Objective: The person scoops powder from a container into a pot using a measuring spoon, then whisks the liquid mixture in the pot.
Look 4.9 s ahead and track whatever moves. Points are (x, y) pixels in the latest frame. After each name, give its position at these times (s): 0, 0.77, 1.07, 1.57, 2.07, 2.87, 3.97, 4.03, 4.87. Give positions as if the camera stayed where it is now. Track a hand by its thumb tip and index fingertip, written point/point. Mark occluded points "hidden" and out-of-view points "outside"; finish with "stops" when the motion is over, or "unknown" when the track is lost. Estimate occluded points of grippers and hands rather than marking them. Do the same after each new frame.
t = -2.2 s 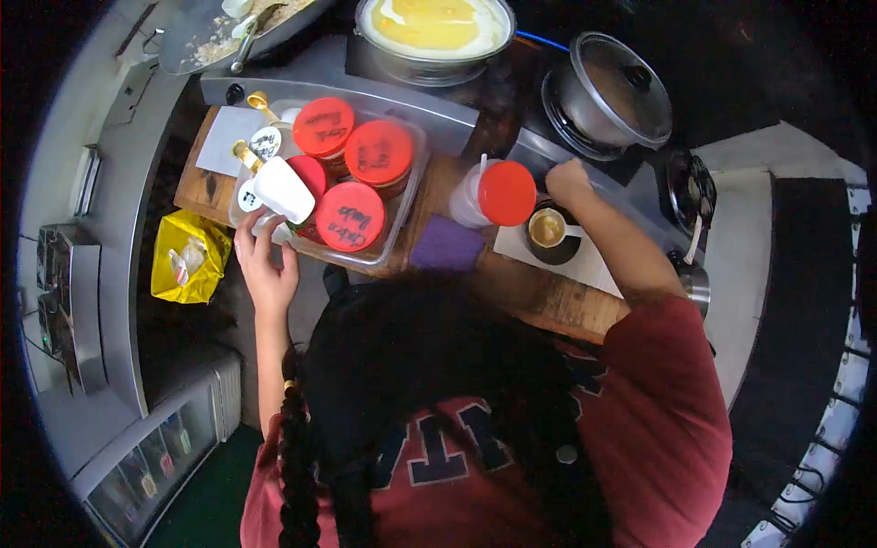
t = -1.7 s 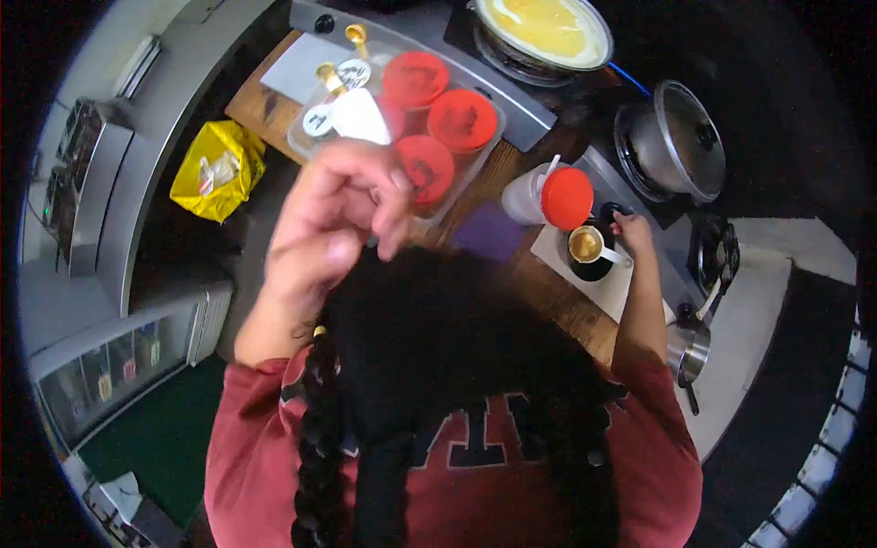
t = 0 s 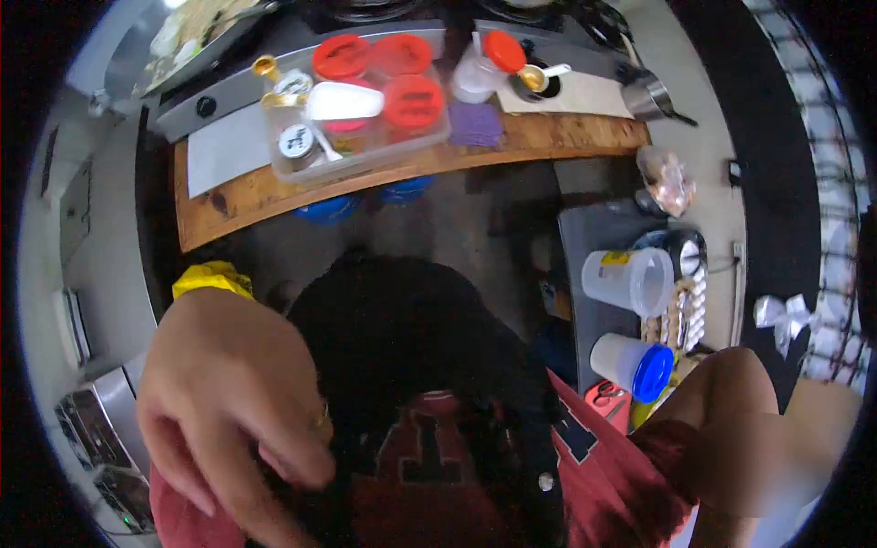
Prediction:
metal wire whisk: hidden (682, 332) (682, 332) (682, 332) (694, 347) (579, 15) outside outside outside

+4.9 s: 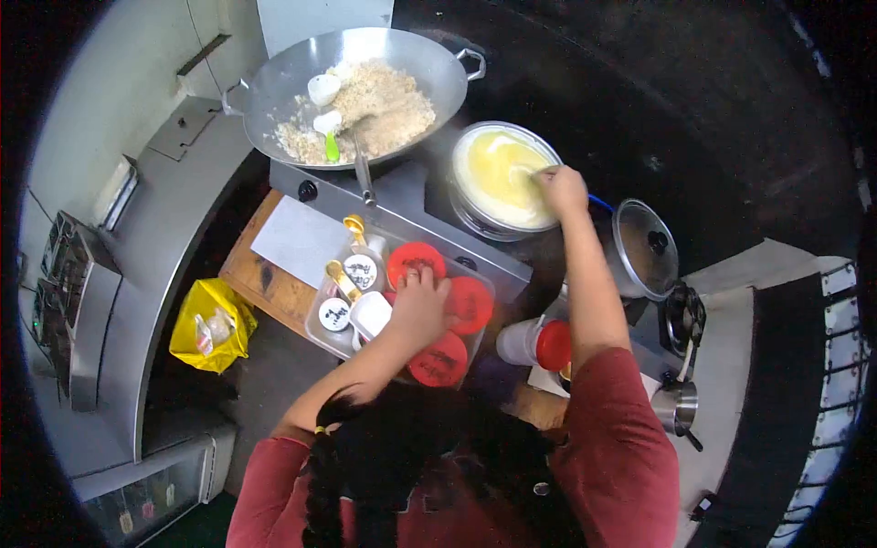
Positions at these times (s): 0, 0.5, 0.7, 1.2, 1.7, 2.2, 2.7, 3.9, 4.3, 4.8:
metal wire whisk: (530, 178) (518, 189) (544, 182) (517, 183) (539, 182) (523, 175) (526, 191) (531, 173) (518, 171) (500, 174)
right hand: (541, 174)/(544, 176) (536, 177)/(537, 181) (548, 178)/(554, 182) (533, 177)/(536, 182) (544, 182)/(547, 189) (536, 170)/(542, 180) (527, 177)/(535, 180) (528, 172)/(538, 173) (520, 171)/(528, 173) (515, 172)/(520, 176)

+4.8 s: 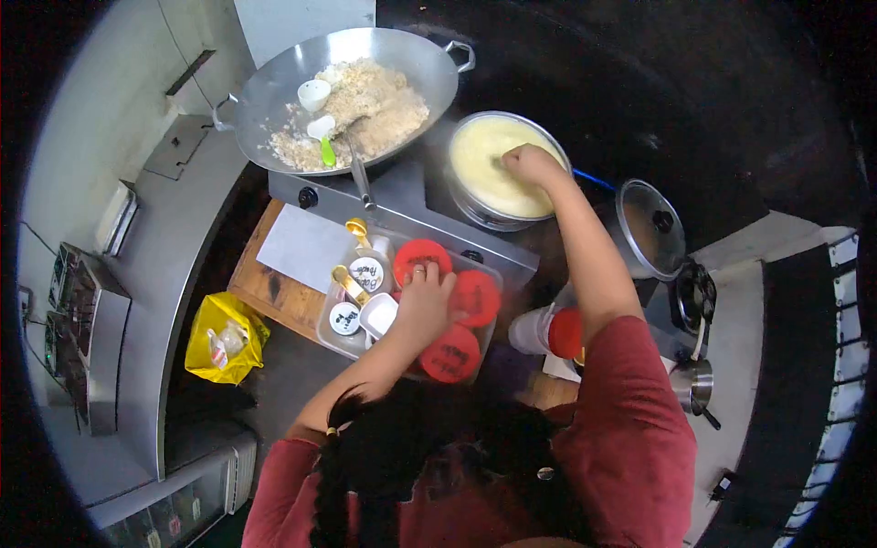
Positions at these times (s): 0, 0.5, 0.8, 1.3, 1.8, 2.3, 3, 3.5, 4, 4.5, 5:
metal wire whisk: (499, 163) (528, 186) (519, 188) (545, 188) (523, 168) (525, 167) (519, 180) (526, 163) (503, 173) (520, 199) (526, 186)
right hand: (514, 161)/(519, 164) (530, 173)/(537, 176) (520, 175)/(528, 177) (539, 177)/(548, 179) (533, 170)/(541, 167) (523, 156)/(531, 157) (520, 166)/(528, 165) (528, 160)/(536, 162) (512, 167)/(524, 172) (516, 182)/(525, 186) (521, 181)/(532, 181)

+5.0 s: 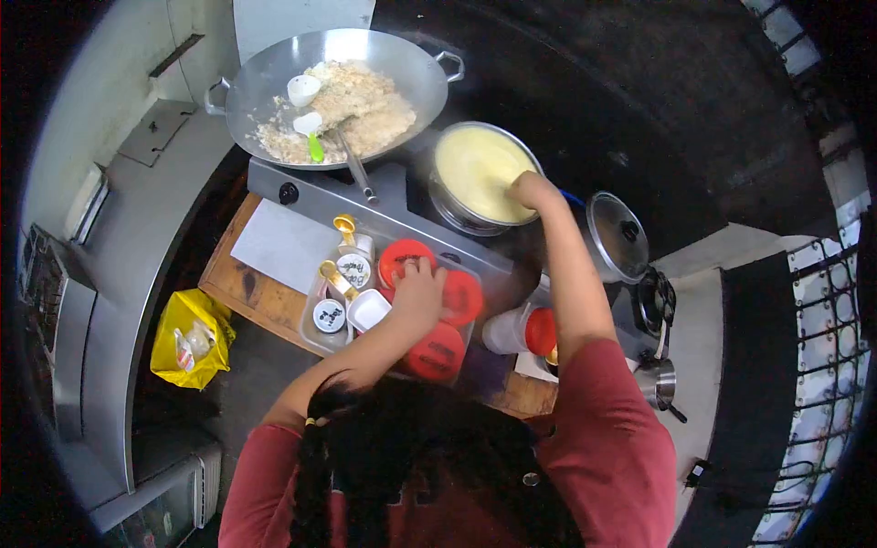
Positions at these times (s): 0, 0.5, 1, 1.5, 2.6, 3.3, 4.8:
metal wire whisk: (507, 193) (498, 181) (507, 183) (502, 168) (508, 183) (514, 195) (516, 193)
right hand: (503, 188)/(512, 189) (504, 178)/(507, 181) (513, 175)/(516, 176) (497, 164)/(506, 163) (509, 184)/(515, 183) (507, 194)/(518, 190) (516, 184)/(525, 184)

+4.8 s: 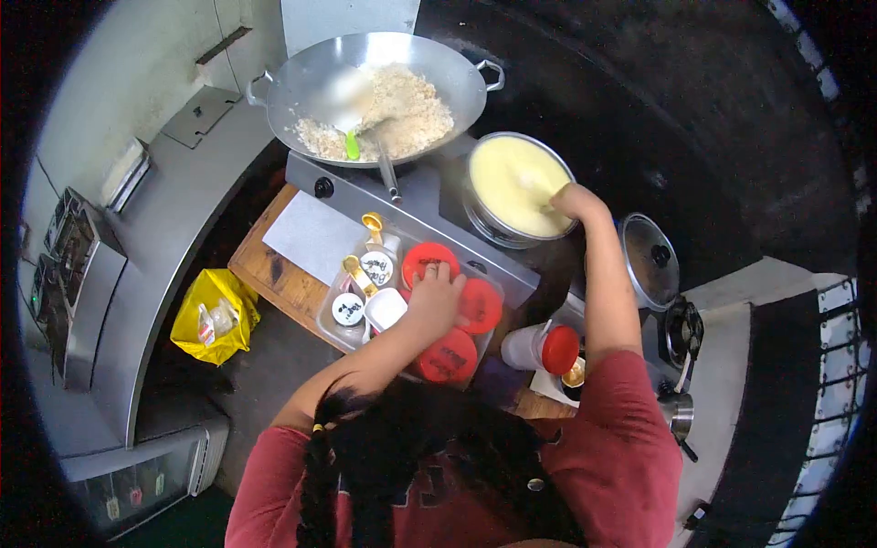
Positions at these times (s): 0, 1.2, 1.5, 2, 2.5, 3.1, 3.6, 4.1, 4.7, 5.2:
metal wire whisk: (547, 207) (559, 212) (542, 201) (530, 186) (514, 176) (519, 183) (546, 207) (536, 224) (537, 225) (550, 217)
right hand: (547, 198)/(557, 198) (554, 201)/(565, 202) (546, 190)/(554, 191) (526, 181)/(538, 177) (517, 175)/(521, 177) (531, 186)/(529, 185) (554, 210)/(555, 211) (554, 217)/(552, 220) (559, 215)/(554, 216) (565, 211)/(559, 210)

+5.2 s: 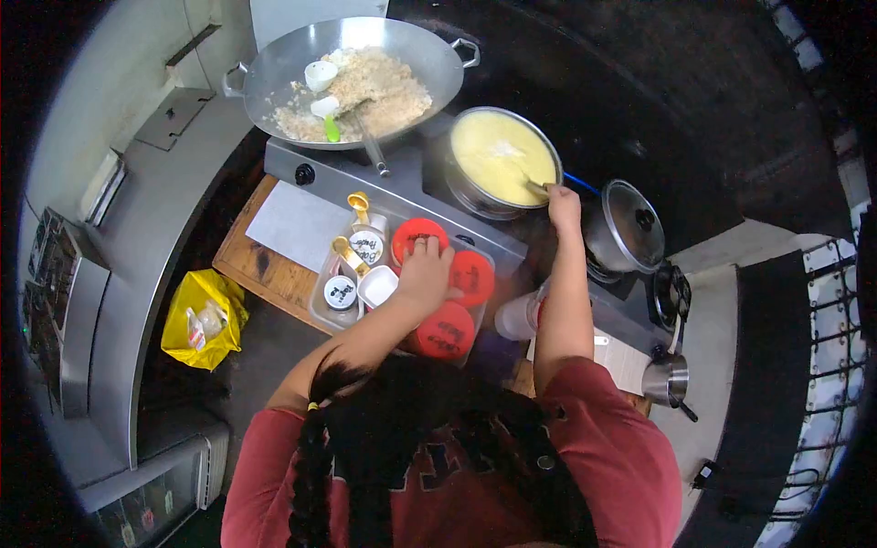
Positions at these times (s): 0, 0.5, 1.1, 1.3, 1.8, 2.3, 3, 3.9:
metal wire whisk: (534, 186) (526, 179) (538, 176) (525, 187) (536, 183) (531, 157) (515, 145) (529, 143)
right hand: (548, 179)/(542, 179) (549, 179)/(538, 182) (560, 181)/(548, 185) (553, 178)/(543, 183) (553, 171)/(545, 175) (546, 158)/(537, 160) (540, 133)/(530, 137) (548, 138)/(537, 142)

